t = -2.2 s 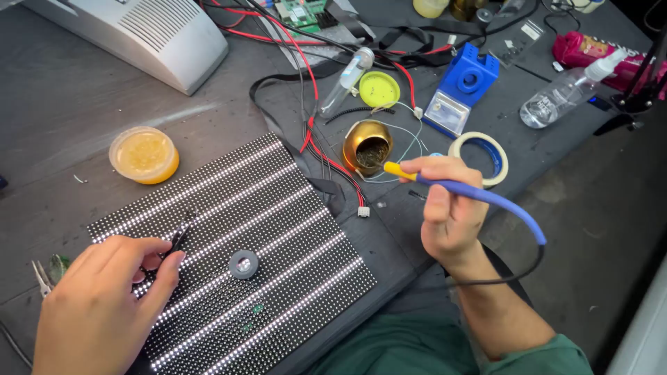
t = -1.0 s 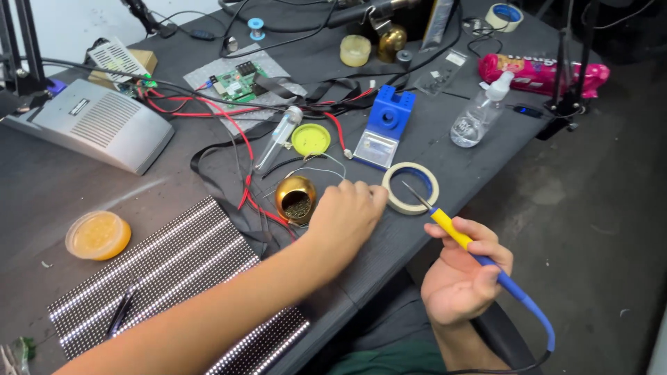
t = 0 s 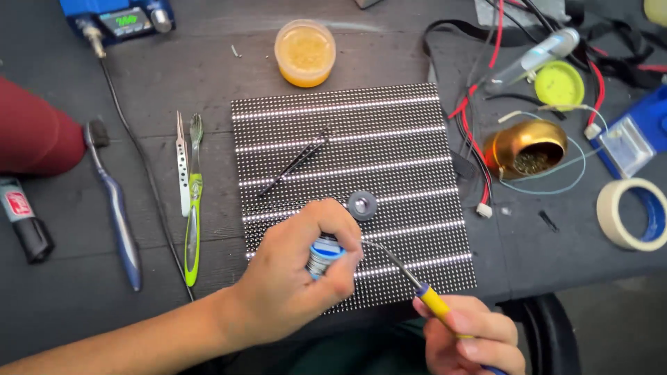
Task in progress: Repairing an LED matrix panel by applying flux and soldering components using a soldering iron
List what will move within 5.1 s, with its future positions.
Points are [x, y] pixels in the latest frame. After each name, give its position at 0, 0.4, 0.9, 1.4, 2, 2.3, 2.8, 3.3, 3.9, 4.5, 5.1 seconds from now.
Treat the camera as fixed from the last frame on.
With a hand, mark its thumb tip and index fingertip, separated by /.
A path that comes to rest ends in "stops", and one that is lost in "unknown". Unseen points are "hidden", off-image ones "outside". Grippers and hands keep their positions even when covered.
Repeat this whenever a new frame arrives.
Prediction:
yellow and blue soldering iron: [442, 310] [437, 304] [439, 303] [440, 304] [442, 305] [440, 305] [442, 305] [435, 303] [424, 301] [395, 303] [396, 315]
blue spool of solder wire: [325, 256] [304, 242] [303, 241] [303, 240] [300, 240] [300, 240] [300, 239] [263, 184] [260, 129] [266, 127] [266, 127]
black tweezers: [294, 166] [294, 166] [294, 166] [294, 166] [294, 166] [294, 166] [294, 166] hidden hidden [288, 188] [305, 257]
left hand: [350, 254]/[350, 253] [341, 246]/[334, 247] [342, 247]/[336, 238] [343, 248]/[334, 240] [339, 249]/[332, 240] [339, 247]/[332, 241] [338, 245]/[331, 236] [282, 194]/[301, 182] [298, 163]/[254, 155] [291, 183]/[287, 170] [322, 243]/[324, 226]
right hand: [462, 353]/[465, 341] [462, 336]/[454, 321] [432, 305]/[448, 318] [429, 298]/[445, 323] [428, 300]/[448, 321] [435, 303]/[450, 320] [423, 297]/[447, 318] unknown

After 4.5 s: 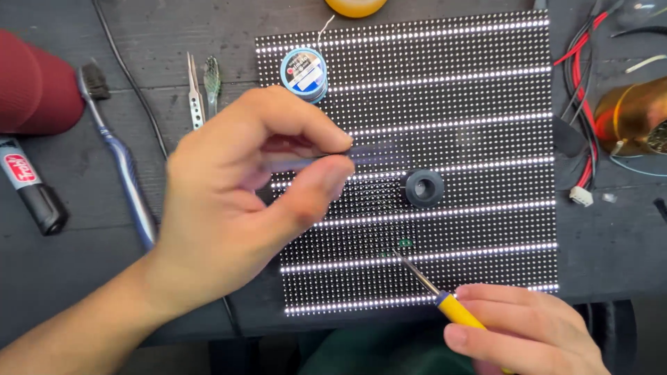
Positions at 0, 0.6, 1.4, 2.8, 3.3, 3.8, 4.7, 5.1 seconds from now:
yellow and blue soldering iron: [463, 317] [457, 323] [451, 320] [448, 325] [447, 326] [446, 334] stops
black tweezers: [328, 158] [348, 230] [366, 252] [370, 256] stops
left hand: [342, 167]/[336, 147] [380, 250]/[385, 229] [379, 246]/[385, 239] [382, 246]/[390, 239] stops
right hand: [475, 349]/[456, 329] [448, 343]/[444, 334] [438, 336]/[443, 333] [445, 345]/[448, 323] [461, 330]/[460, 306] [460, 353]/[452, 322] [474, 352]/[461, 324] [473, 352]/[458, 324]

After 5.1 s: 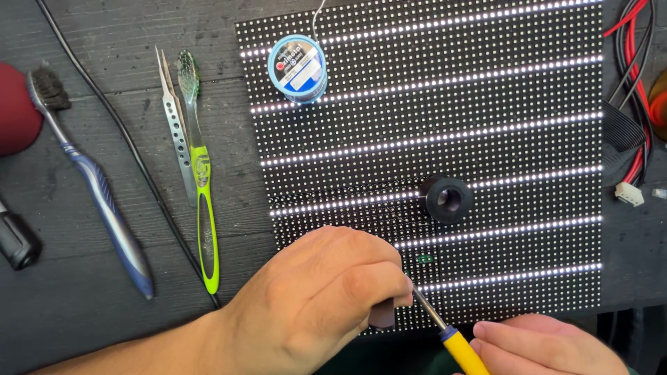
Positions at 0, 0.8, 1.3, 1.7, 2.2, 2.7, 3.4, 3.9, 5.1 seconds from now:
yellow and blue soldering iron: [466, 353] [478, 355] [479, 354] [480, 353] [480, 354] [480, 355] [478, 353] [478, 353] [490, 359]
black tweezers: [384, 310] [383, 312] [382, 314] [383, 313] [378, 308] [367, 295] [371, 300] [371, 302] [388, 318]
left hand: [399, 296]/[407, 285] [398, 294]/[407, 287] [394, 294]/[404, 288] [396, 294]/[406, 290] [395, 290]/[402, 284] [399, 290]/[393, 280] [401, 292]/[396, 283] [393, 289]/[398, 285] [374, 300]/[394, 264]
right hand: [495, 367]/[479, 338] [515, 369]/[500, 330] outside/[498, 330] [521, 374]/[503, 331] outside/[491, 342] outside/[501, 330] outside/[490, 336] [511, 371]/[499, 327] outside/[497, 354]

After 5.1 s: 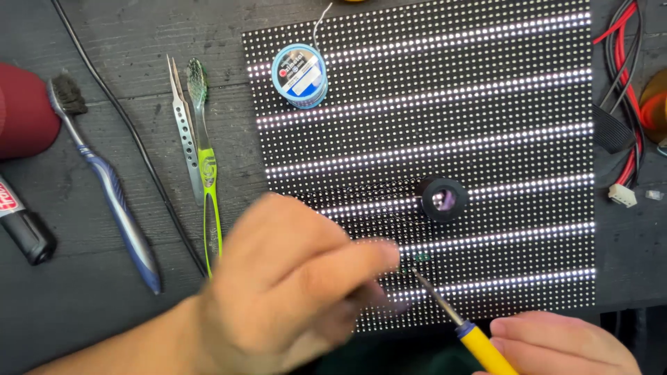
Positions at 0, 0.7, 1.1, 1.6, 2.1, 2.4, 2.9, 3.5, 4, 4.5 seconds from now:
yellow and blue soldering iron: [485, 350] [578, 339] [573, 337] [574, 341] [570, 344] [569, 343] [559, 349] [538, 351] [506, 354] [479, 361]
black tweezers: [381, 297] [381, 205] [381, 205] [381, 205] [381, 205] [381, 205] [367, 213] [355, 212] [330, 248] [358, 301]
left hand: [369, 280]/[387, 249] [449, 370]/[432, 314] outside/[435, 317] outside/[429, 312] outside/[430, 316] outside/[428, 315] [363, 222]/[359, 212] [333, 223]/[345, 202] [322, 288]/[351, 240] [377, 303]/[390, 296]
right hand: [488, 369]/[491, 345] outside/[572, 361] outside/[566, 355] outside/[567, 360] outside/[564, 363] outside/[561, 363] outside/[550, 368] outside outside/[497, 374] outside/[486, 373]

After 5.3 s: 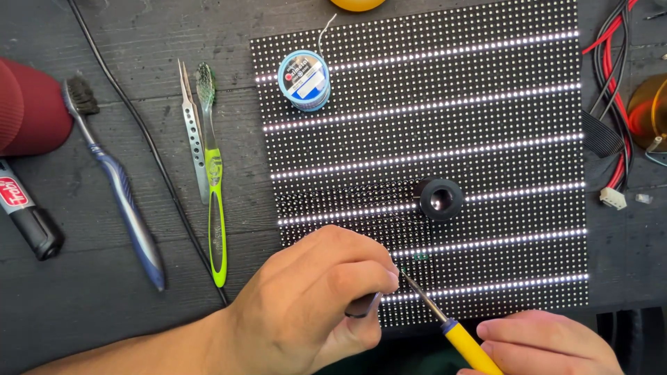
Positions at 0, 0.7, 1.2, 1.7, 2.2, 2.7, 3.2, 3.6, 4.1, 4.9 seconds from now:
yellow and blue soldering iron: [470, 348] [474, 350] [506, 343] [509, 339] [505, 346] [504, 339] [496, 332] [500, 327] [505, 322] [499, 324]
black tweezers: [365, 300] [362, 289] [325, 213] [309, 243] [316, 246] [322, 270] [301, 302] [281, 330] [276, 340] [271, 342]
left hand: [376, 287]/[391, 281] [376, 288]/[386, 276] [345, 242]/[346, 208] [350, 262]/[333, 249] [349, 263]/[360, 241] [355, 285]/[363, 249] [333, 294]/[332, 283] [314, 297]/[321, 295] [319, 289]/[318, 290] [315, 302]/[318, 302]
right hand: [454, 367]/[472, 363] [459, 370]/[480, 359] outside/[491, 367] outside/[497, 361] outside/[493, 366] [496, 372]/[500, 362] [498, 363]/[503, 361] [497, 364]/[493, 351] [506, 357]/[503, 351] [492, 358]/[498, 359]

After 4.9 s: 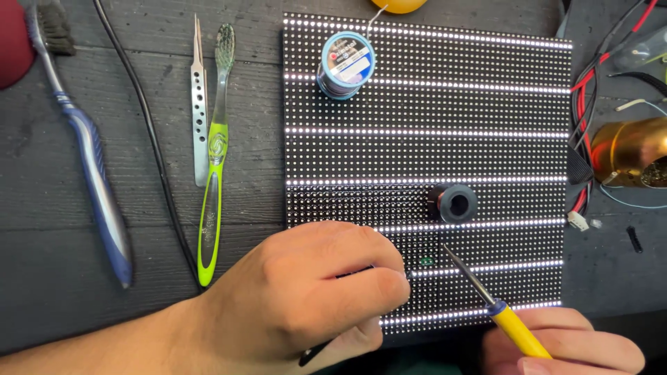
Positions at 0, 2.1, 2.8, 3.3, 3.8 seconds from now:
yellow and blue soldering iron: [519, 331] outside hidden hidden hidden
black tweezers: [319, 348] hidden [393, 317] [325, 339] [317, 335]
right hand: [516, 364]/[517, 366] outside [454, 346]/[478, 371] [487, 345]/[524, 310] [460, 324]/[491, 280]

